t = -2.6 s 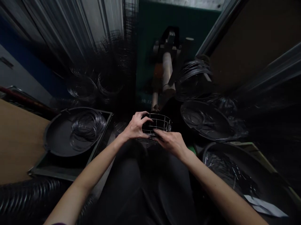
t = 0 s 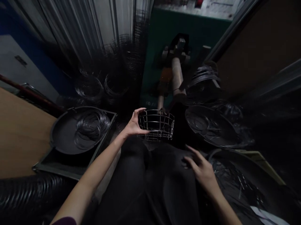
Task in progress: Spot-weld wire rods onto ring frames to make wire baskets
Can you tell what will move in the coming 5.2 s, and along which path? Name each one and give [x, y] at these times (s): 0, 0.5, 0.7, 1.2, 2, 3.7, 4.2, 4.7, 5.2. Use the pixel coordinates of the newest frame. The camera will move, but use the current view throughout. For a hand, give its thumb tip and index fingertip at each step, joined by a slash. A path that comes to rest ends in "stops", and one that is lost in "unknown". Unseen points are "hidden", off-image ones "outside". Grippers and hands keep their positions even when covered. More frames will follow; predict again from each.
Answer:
round wire basket: [156, 124] [163, 129] [164, 127] [163, 124] [160, 120] hidden hidden [164, 123] [162, 133]
bunch of short wire rods: hidden hidden hidden hidden hidden hidden [224, 179] [231, 182] [169, 143]
left hand: [150, 131]/[145, 109] [158, 136]/[161, 121] [160, 133]/[161, 118] [159, 129]/[160, 113] [161, 119]/[160, 102] unknown
right hand: [184, 158]/[183, 148] [165, 138]/[162, 131] [167, 134]/[163, 129] [166, 129]/[163, 124] [170, 118]/[170, 119] [225, 171]/[222, 171] [221, 175]/[223, 175] [225, 176]/[221, 174] [170, 145]/[168, 145]

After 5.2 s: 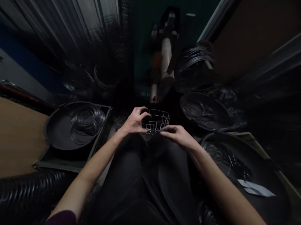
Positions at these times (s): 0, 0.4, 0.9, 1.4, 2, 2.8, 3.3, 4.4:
round wire basket: [154, 122] [156, 119] [155, 114] [154, 113] [153, 107] [150, 119] [155, 117] [152, 111]
left hand: [148, 130]/[150, 117] [149, 127]/[152, 113] [151, 119]/[153, 105] [152, 115]/[152, 100] [152, 105]/[150, 88] [143, 126]/[145, 111] [150, 123]/[153, 110] [151, 111]/[151, 98]
right hand: [162, 132]/[160, 132] [157, 127]/[154, 122] [159, 118]/[155, 115] [162, 113]/[162, 113] [169, 101]/[169, 103] [160, 133]/[159, 130] [159, 123]/[155, 118] [163, 110]/[163, 109]

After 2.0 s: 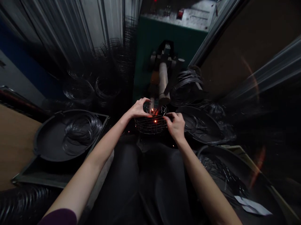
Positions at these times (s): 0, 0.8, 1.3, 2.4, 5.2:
round wire basket: [151, 119] [149, 130] [153, 129] [151, 123] outside
left hand: [151, 118]/[149, 102] [141, 137]/[144, 123] [148, 135]/[151, 122] [150, 123]/[150, 110] outside
right hand: [167, 115]/[167, 117] [158, 145]/[157, 143] [157, 136]/[153, 130] [161, 122]/[160, 121] unknown

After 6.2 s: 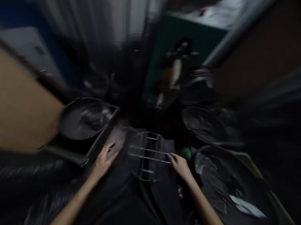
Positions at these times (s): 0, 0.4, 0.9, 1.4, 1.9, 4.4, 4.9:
round wire grid basket frame: [149, 156] [155, 145] [157, 146] [158, 147] [157, 148] hidden hidden
wire ring: hidden [203, 80] [201, 94] [158, 147] [157, 148] hidden hidden
left hand: [118, 150]/[116, 141] [145, 126]/[146, 136] [149, 124]/[151, 126] [146, 128]/[148, 124] [149, 135]/[146, 128] unknown
right hand: [167, 152]/[167, 150] [215, 77]/[215, 75] [229, 91]/[222, 91] [172, 130]/[169, 129] [170, 135]/[167, 132] [212, 127]/[212, 129] [184, 138]/[181, 135]

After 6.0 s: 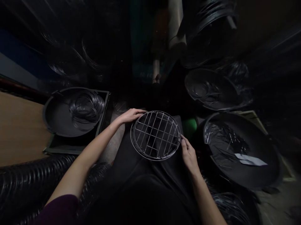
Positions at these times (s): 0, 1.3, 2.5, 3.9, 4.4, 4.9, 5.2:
round wire grid basket frame: [156, 134] [159, 133] [157, 133] [154, 133] [166, 118] [162, 122] [163, 122]
bunch of short wire rods: hidden hidden hidden hidden [217, 138] [200, 138] [186, 138]
left hand: [144, 115]/[148, 112] [147, 117]/[149, 114] [148, 116]/[153, 111] [155, 112]/[158, 107] [153, 126]/[162, 102] [155, 131]/[158, 108] [155, 131]/[161, 113]
right hand: [183, 140]/[179, 135] [170, 156]/[173, 148] [178, 144]/[179, 135] [220, 137]/[219, 137] [217, 136]/[219, 135] unknown

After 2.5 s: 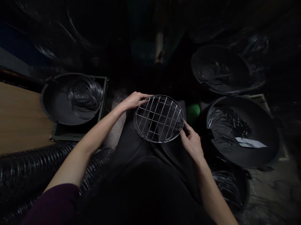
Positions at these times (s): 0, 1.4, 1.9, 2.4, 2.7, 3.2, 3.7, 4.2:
round wire grid basket frame: [159, 118] [156, 118] [169, 102] [164, 107] [165, 107] [162, 96] [162, 77] [163, 71]
bunch of short wire rods: hidden hidden [220, 122] [203, 123] [189, 123] hidden hidden hidden
left hand: [149, 101]/[155, 95] [157, 96]/[160, 90] [155, 111]/[166, 83] [157, 117]/[160, 92] [157, 116]/[164, 97] [151, 107]/[157, 87] [148, 92]/[155, 67] [149, 86]/[155, 63]
right hand: [180, 128]/[181, 119] [224, 121]/[223, 121] [220, 120]/[222, 119] unknown

